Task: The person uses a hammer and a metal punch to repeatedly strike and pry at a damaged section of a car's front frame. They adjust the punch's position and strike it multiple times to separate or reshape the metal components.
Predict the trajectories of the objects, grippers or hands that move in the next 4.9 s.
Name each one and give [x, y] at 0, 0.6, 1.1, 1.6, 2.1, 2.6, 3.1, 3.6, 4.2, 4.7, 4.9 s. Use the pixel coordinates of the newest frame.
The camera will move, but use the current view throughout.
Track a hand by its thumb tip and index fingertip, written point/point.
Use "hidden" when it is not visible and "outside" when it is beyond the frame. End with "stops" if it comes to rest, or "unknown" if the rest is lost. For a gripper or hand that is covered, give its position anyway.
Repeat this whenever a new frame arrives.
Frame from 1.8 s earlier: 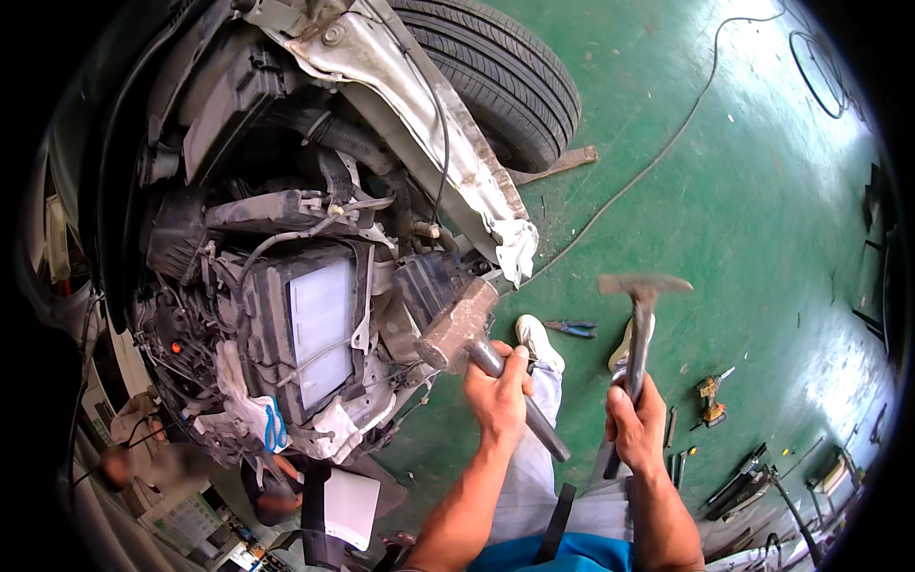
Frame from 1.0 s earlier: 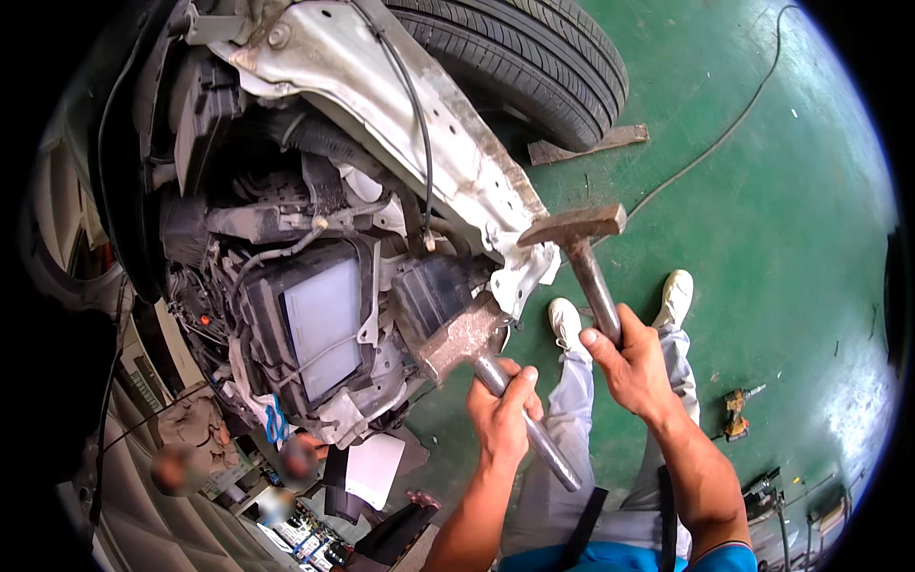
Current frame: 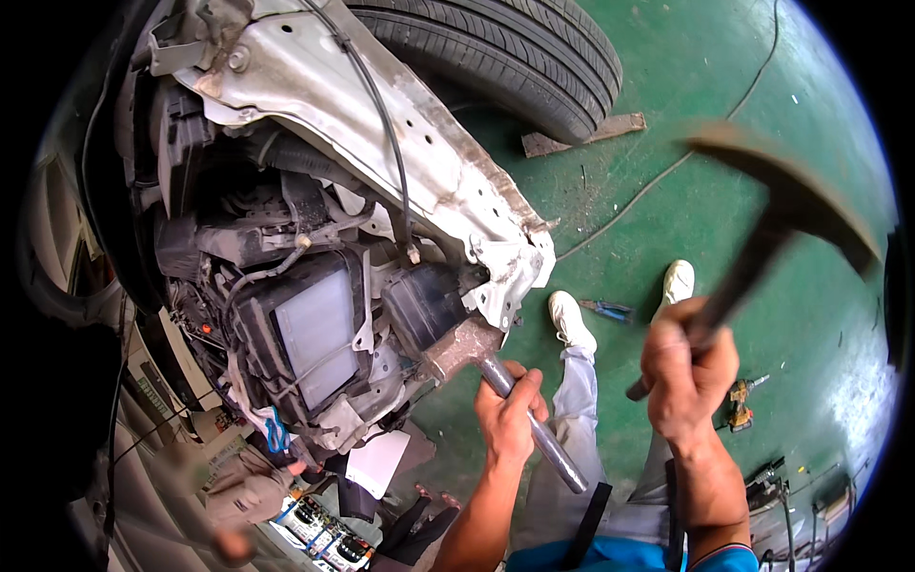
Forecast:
short sledgehammer with metal handle: [489, 368] [525, 372] [601, 383] [636, 302] [622, 259] [629, 253] stops
chisel-head hammer with metal handle: [751, 265] [691, 306] [733, 298] [766, 239] [672, 212] [594, 190] [574, 200] [568, 183] [567, 155] [567, 154] [574, 168]
left hand: [536, 376]/[522, 378] [552, 390]/[543, 388] [611, 387]/[611, 395] [649, 327]/[647, 339] [649, 265]/[651, 274] [516, 375]/[498, 380] [446, 296]/[421, 298] [447, 290]/[428, 297] [446, 281]/[432, 292] stops
right hand: [644, 331]/[650, 339] [667, 335]/[673, 349] [719, 336]/[727, 346] [799, 204]/[759, 218] [707, 181]/[697, 180] [650, 133]/[641, 134] [615, 146]/[609, 152] [601, 134]/[595, 137] [598, 101]/[592, 100] [596, 107]/[589, 107] [612, 124]/[602, 121]

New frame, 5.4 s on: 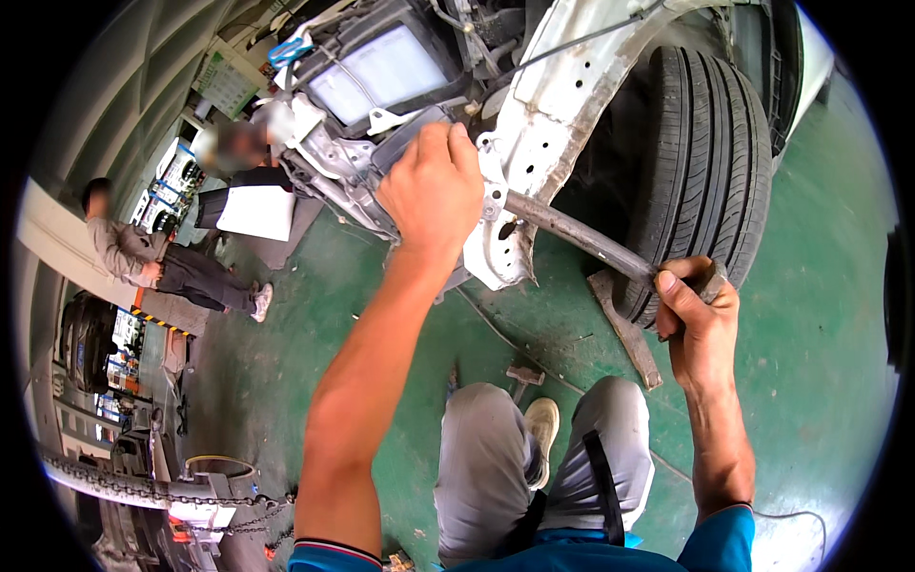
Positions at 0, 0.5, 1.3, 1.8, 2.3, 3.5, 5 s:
chisel-head hammer with metal handle: [608, 249] [607, 250] [607, 252] [618, 254] [622, 253] [609, 223] [700, 360]
blue-handled pliers: [452, 383] [452, 383] [452, 383] [452, 383] [452, 383] [452, 383] [478, 403]
left hand: [463, 127]/[449, 141] [463, 129]/[451, 135] [468, 261]/[459, 246] [579, 193]/[613, 206] [572, 184]/[607, 232] [622, 172]/[647, 226] [487, 415]/[487, 417]
right hand: [665, 274]/[665, 278] [659, 279]/[663, 278] [666, 290]/[668, 277] [679, 302]/[651, 269] [665, 307]/[651, 273] [677, 266]/[676, 257] [770, 389]/[767, 354]

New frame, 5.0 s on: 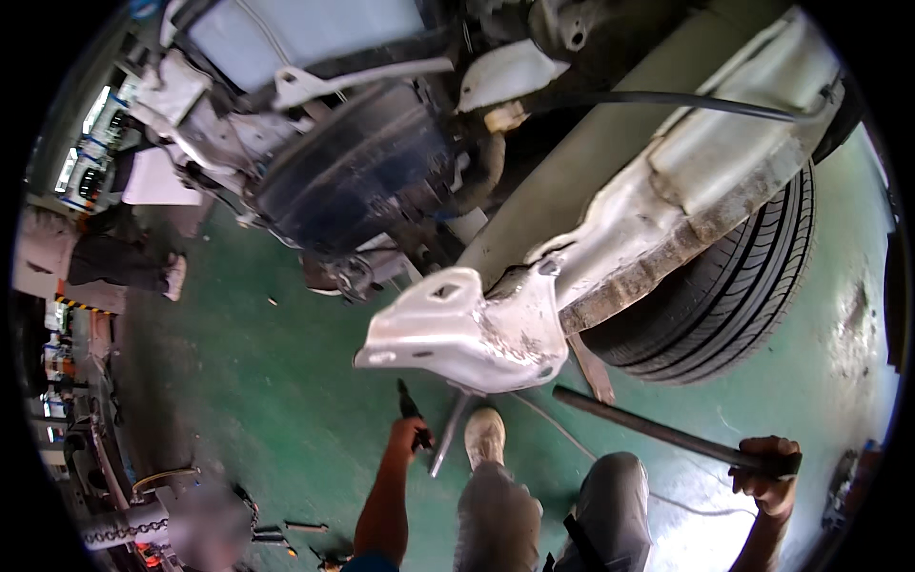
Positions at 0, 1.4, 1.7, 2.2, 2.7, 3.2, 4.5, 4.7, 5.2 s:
chisel-head hammer with metal handle: [679, 439] [671, 437] [668, 430] [677, 428] [595, 392] [557, 369] [545, 361] [557, 440] [548, 358]
blue-handled pliers: [410, 410] [571, 318] [565, 315] [592, 319] [614, 338] [612, 360] [624, 350] stops
left hand: [421, 425]/[421, 425] [664, 334]/[604, 300] [654, 319]/[607, 306] [670, 308]/[614, 286] [688, 302]/[652, 296] [696, 312]/[641, 300] [710, 323]/[635, 268] [716, 331]/[642, 276] [715, 336]/[647, 282]
right hand: [742, 489]/[745, 447] [668, 460]/[669, 440] [660, 460]/[663, 423] [660, 424]/[665, 426] [615, 444]/[624, 429] [555, 409]/[543, 404] [542, 394]/[535, 407] [539, 403]/[535, 414] [528, 403]/[522, 406]

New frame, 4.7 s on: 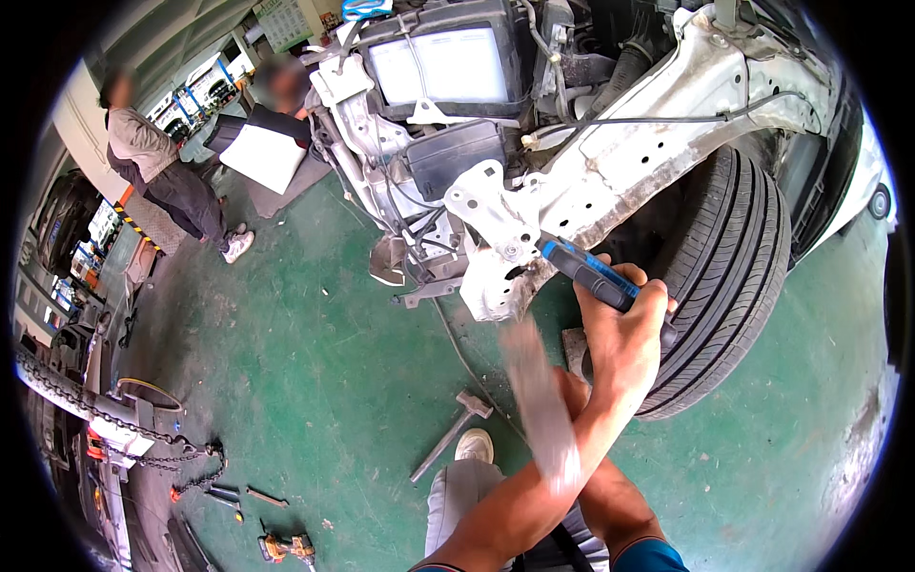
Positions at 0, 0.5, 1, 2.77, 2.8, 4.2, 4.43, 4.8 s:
chisel-head hammer with metal handle: [543, 403] [548, 331] [520, 332] [523, 436] [521, 421] [507, 371] [534, 363] [529, 333]
blue-handled pliers: [589, 273] [597, 275] [599, 281] [619, 279] [619, 277] [613, 295] [604, 296] [584, 292]
left hand: [656, 286]/[611, 257] [655, 288]/[613, 259] [655, 289]/[614, 258] [652, 297]/[613, 268] [651, 297]/[612, 268] [644, 305]/[607, 269] [643, 297]/[610, 264] [650, 299]/[612, 268]
right hand: [535, 361]/[530, 380] [527, 359]/[522, 371] [517, 361]/[511, 361] [521, 358]/[520, 351] [521, 352]/[520, 344] [502, 398]/[515, 397] [513, 376]/[522, 374] [530, 359]/[538, 350]

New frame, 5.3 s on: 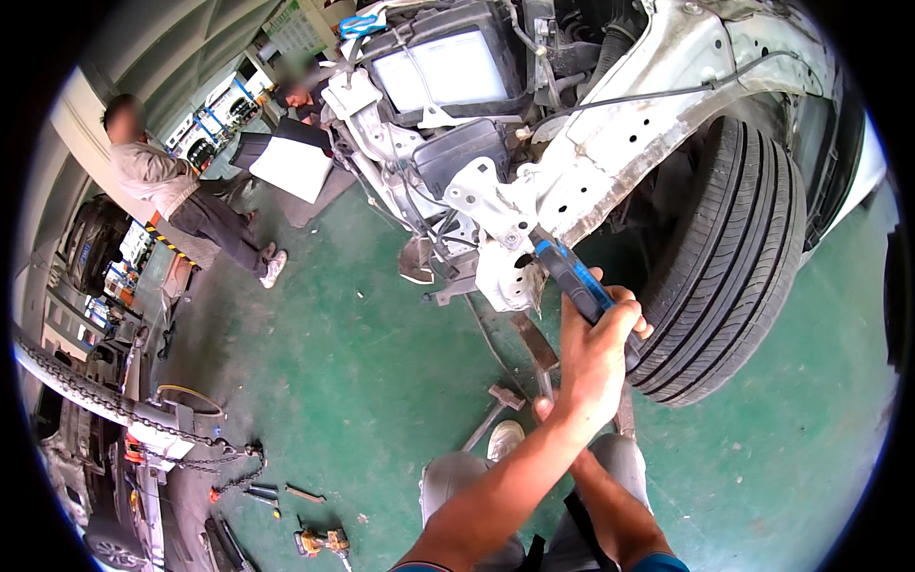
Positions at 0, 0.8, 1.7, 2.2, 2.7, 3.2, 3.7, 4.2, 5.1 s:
chisel-head hammer with metal handle: [542, 372] [570, 441] [590, 420] [577, 357] [554, 330] [549, 315] [541, 325] [552, 316] [561, 343]
blue-handled pliers: [573, 279] [542, 394] [425, 464] [424, 469] stops
left hand: [631, 306]/[600, 275] [557, 439]/[536, 401] [439, 480]/[419, 477] [429, 491]/[415, 482] [418, 431]/[409, 417] [493, 527]/[488, 506] [485, 516]/[475, 500] [482, 511]/[479, 489] [419, 456]/[427, 441]
right hand: [536, 407]/[538, 392] [553, 450]/[560, 459] [570, 455]/[580, 450] [567, 401]/[585, 388] [562, 376]/[578, 354] [559, 362]/[572, 333] [561, 373]/[572, 342] [573, 364]/[587, 332] [580, 386]/[586, 357]

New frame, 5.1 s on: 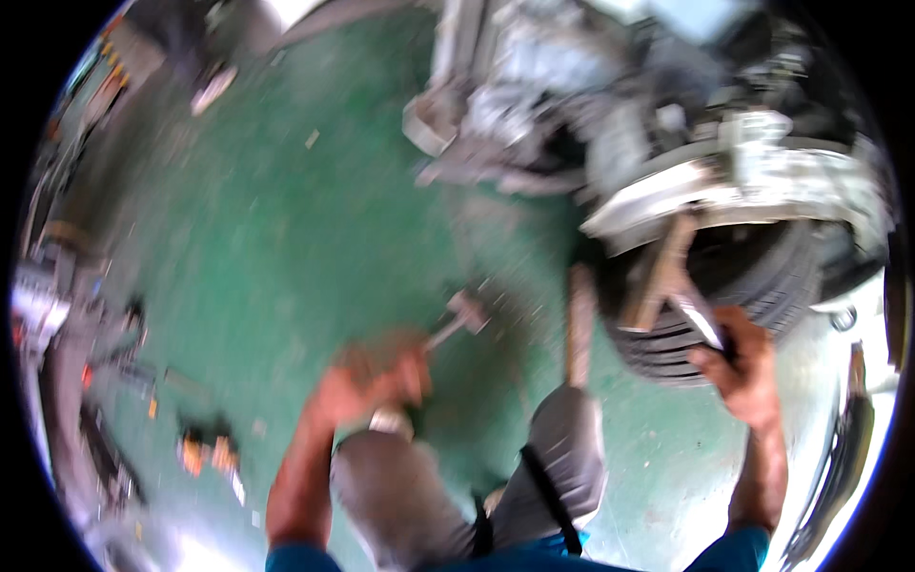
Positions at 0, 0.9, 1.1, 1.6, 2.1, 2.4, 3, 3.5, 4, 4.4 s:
short sledgehammer with metal handle: [448, 326] [438, 327] [452, 310] [563, 109] [584, 90] [574, 86] [577, 91] [614, 105] [616, 88] [620, 84]
chisel-head hammer with metal handle: [686, 302] [646, 494] [639, 511] [679, 446] [553, 366] [549, 288] [577, 293] [608, 225] [617, 185] [623, 172]
left hand: [404, 380]/[412, 358] [385, 399]/[371, 388] [456, 365]/[423, 359] [575, 167]/[554, 161] [623, 127]/[600, 124] [644, 119]/[622, 116] [626, 127]/[616, 121] [657, 134]/[655, 136] [652, 113]/[655, 122] [660, 110]/[654, 120]
right hand: [697, 354]/[708, 328] [661, 531]/[660, 510] [640, 546]/[645, 537] [677, 458]/[645, 475] [528, 328]/[501, 347] [539, 260]/[498, 249] [563, 243]/[518, 236] [591, 176]/[566, 183] [582, 138]/[565, 154] [606, 141]/[583, 151]

